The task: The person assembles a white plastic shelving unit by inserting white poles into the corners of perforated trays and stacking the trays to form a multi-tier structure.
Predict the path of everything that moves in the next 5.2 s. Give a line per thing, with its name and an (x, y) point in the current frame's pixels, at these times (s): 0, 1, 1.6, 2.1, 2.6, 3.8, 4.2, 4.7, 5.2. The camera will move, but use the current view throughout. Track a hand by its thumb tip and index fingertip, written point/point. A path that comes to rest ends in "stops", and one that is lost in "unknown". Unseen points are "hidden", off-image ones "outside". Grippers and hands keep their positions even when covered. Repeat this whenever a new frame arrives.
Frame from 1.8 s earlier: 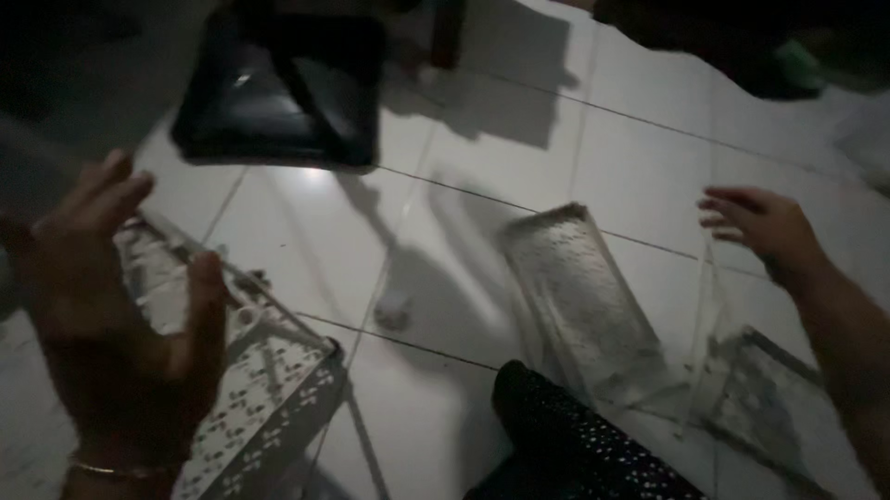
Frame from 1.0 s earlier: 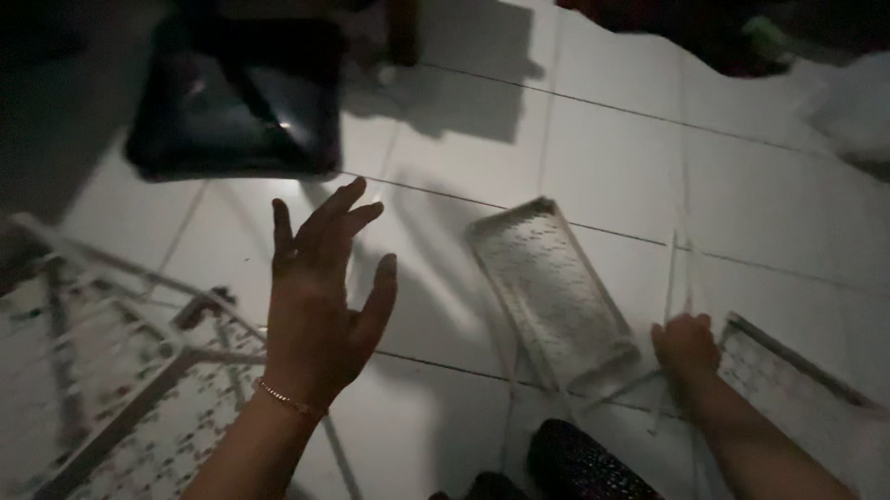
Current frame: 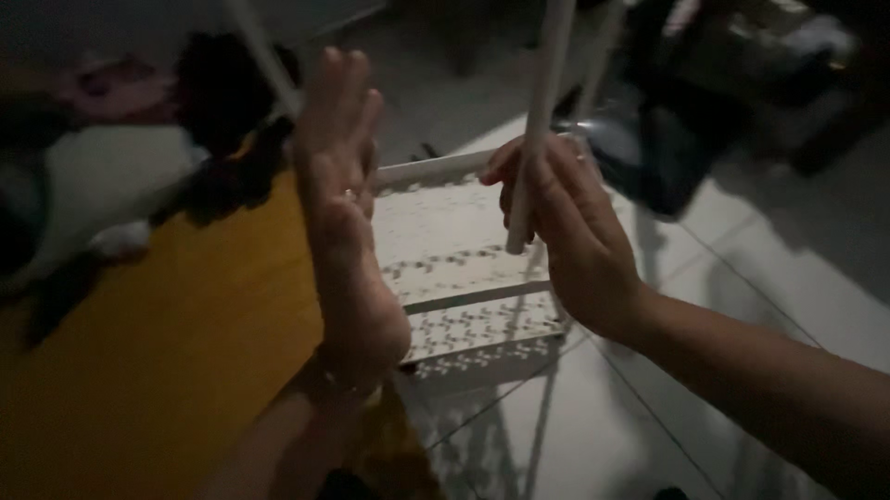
white plastic pole: (545, 90) (206, 134) (160, 216) (344, 437) stops
white plastic pole: (752, 464) (752, 464) (752, 464) (752, 464) (752, 464) (809, 436) (823, 306) (712, 324) (652, 332)
left hand: (346, 215)/(336, 96) (230, 203)/(238, 177) (254, 285)/(244, 282) (406, 438)/(371, 417) (738, 453)/(706, 391) (873, 494)/(822, 438) outside/(827, 352) (644, 361)/(632, 329) (606, 352)/(593, 317)
right hand: (545, 173)/(501, 182) (296, 252)/(284, 247) (281, 319)/(267, 307) (418, 393)/(400, 332) (801, 473)/(820, 452) outside (820, 389)/(784, 383) (626, 350)/(619, 337) (605, 354)/(597, 341)

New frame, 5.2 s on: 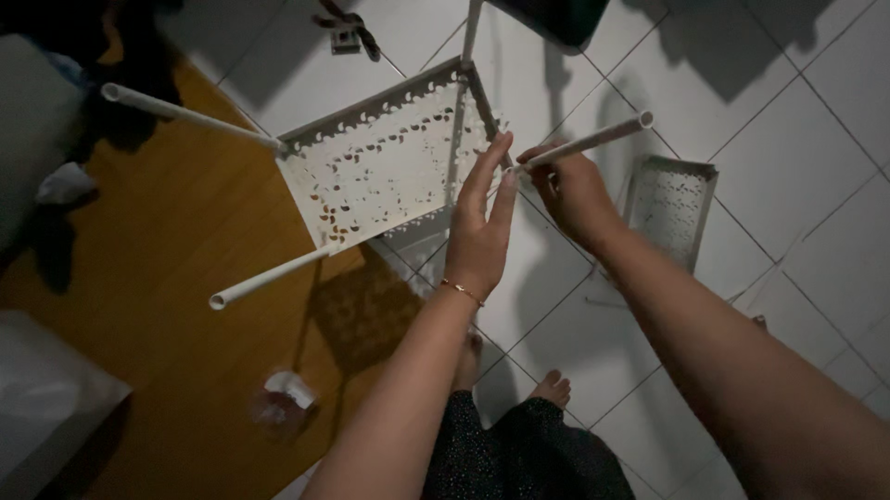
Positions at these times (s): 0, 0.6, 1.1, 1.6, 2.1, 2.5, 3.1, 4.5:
white plastic pole: (584, 143) (533, 148) (532, 144) (540, 160) (542, 145) (536, 155) (529, 182) hidden
left hand: (513, 174)/(509, 135) (539, 181)/(523, 126) (516, 162)/(521, 143) (527, 182)/(529, 152) (526, 164)/(530, 142) (523, 169)/(530, 149) (523, 187)/(523, 172) (697, 430)/(701, 399)
right hand: (531, 170)/(523, 158) (513, 181)/(512, 173) (505, 179)/(496, 172) (506, 186)/(509, 181) (501, 183)/(502, 172) (507, 189)/(496, 173) (518, 192)/(511, 182) outside

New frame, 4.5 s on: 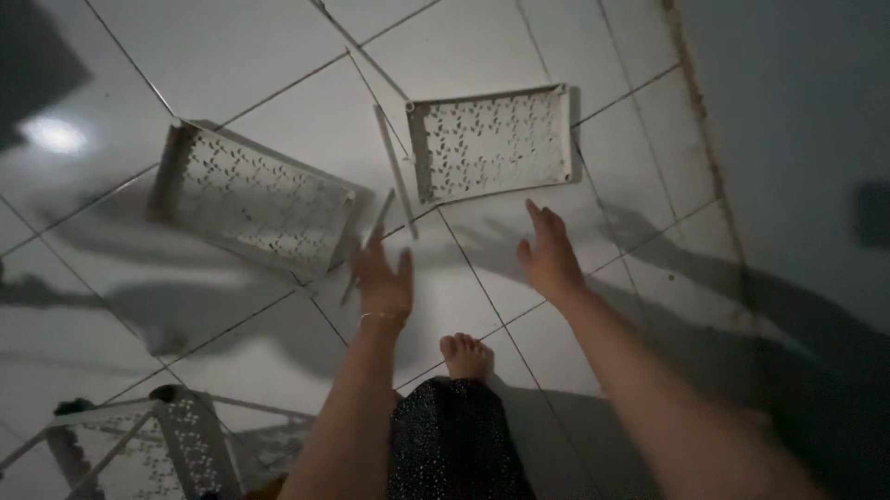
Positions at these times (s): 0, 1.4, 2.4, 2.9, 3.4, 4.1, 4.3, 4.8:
white perforated plastic tray: (491, 143) (539, 149) (485, 165) (235, 482) hidden outside outside outside
left hand: (408, 251)/(379, 224) (428, 196)/(393, 155) (424, 197)/(376, 184) outside outside outside outside outside
right hand: (523, 240)/(532, 198) (537, 186)/(548, 209) (572, 186)/(584, 183) (456, 290)/(469, 280) outside outside outside outside

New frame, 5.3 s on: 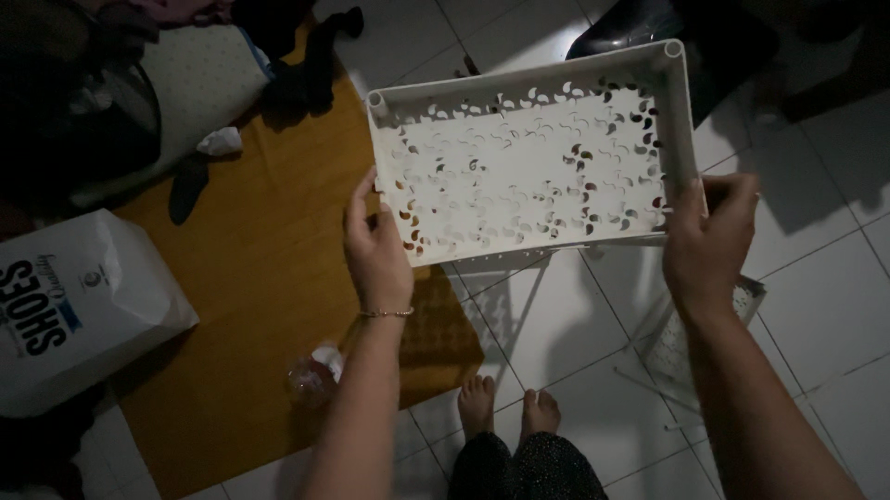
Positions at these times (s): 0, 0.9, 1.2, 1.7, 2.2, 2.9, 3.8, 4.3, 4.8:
white perforated plastic tray: (533, 157) (532, 151) (531, 149) (528, 149) (524, 166) (494, 168) (505, 173) (480, 187) (486, 225)
left hand: (382, 203)/(373, 168) (370, 244)/(374, 216) (397, 261)/(398, 242) (391, 244)/(400, 240) (398, 256)/(393, 249) (644, 237)/(641, 214) (638, 239)/(636, 226) (630, 245)/(625, 234) (596, 146)/(618, 107)
right hand: (693, 181)/(700, 189) (686, 178)/(692, 184) (681, 174)/(688, 182) (678, 176)/(686, 187) (673, 185)/(678, 190) (638, 243)/(633, 217) (627, 239)/(634, 209) (635, 213)/(622, 190) (614, 155)/(612, 131)

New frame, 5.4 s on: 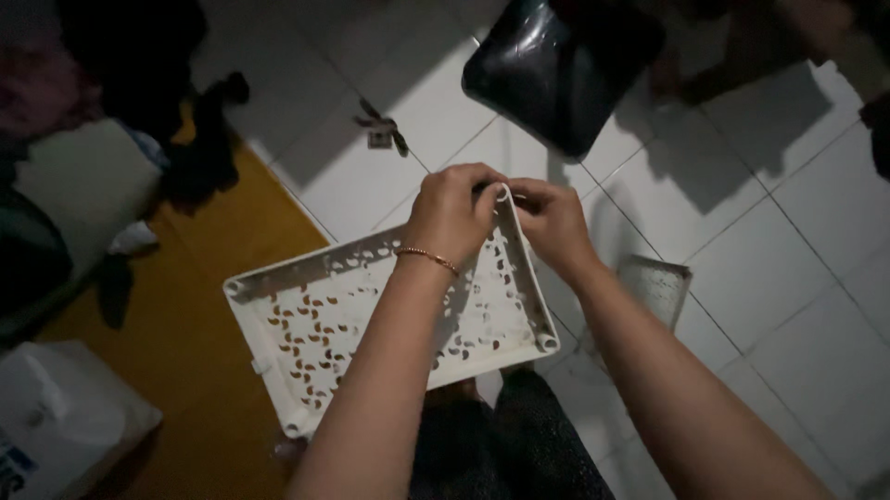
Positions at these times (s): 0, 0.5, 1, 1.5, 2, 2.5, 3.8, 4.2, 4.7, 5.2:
white perforated plastic tray: (389, 308) (388, 324) (388, 325) (418, 313) (417, 313) (419, 321) (420, 319) (382, 235) stops
left hand: (497, 190)/(501, 183) (493, 202)/(494, 192) (234, 241)/(238, 230) (236, 264)/(260, 271) (221, 264)/(259, 278) (221, 271)/(236, 269) (219, 266)/(242, 269) (206, 249)/(198, 227) (368, 325)/(325, 274) (605, 395)/(620, 349)
right hand: (502, 207)/(499, 190) (500, 221)/(492, 194) (379, 219)/(360, 187) (241, 278)/(257, 270) (236, 282)/(259, 275) (242, 288)/(268, 275) (246, 285)/(270, 282) (243, 197)/(229, 169) (536, 264)/(521, 200) (734, 388)/(743, 351)

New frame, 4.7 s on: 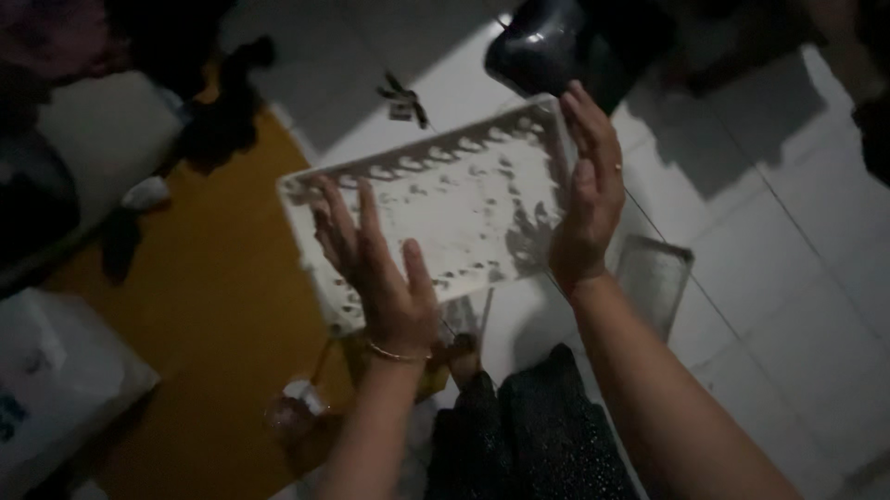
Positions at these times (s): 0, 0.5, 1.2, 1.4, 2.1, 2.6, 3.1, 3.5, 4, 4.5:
white plastic pole: hidden hidden (837, 376) (837, 376) (820, 378) outside (889, 133) (706, 37) outside (501, 16)
left hand: (407, 237)/(363, 184) (625, 319)/(643, 273) (778, 410)/(825, 396) (789, 412)/(837, 399) (845, 417)/(836, 373) outside (858, 230)/(831, 199) (567, 138)/(577, 74) (427, 91)/(448, 34) (411, 72)/(450, 28)
right hand: (583, 167)/(567, 102) (754, 305)/(764, 272) (828, 446)/(856, 437) (818, 437)/(850, 429) (795, 417)/(789, 426) (876, 374)/(846, 364) (742, 203)/(694, 220) (517, 121)/(531, 140) (451, 61)/(459, 63) (461, 79)/(465, 77)

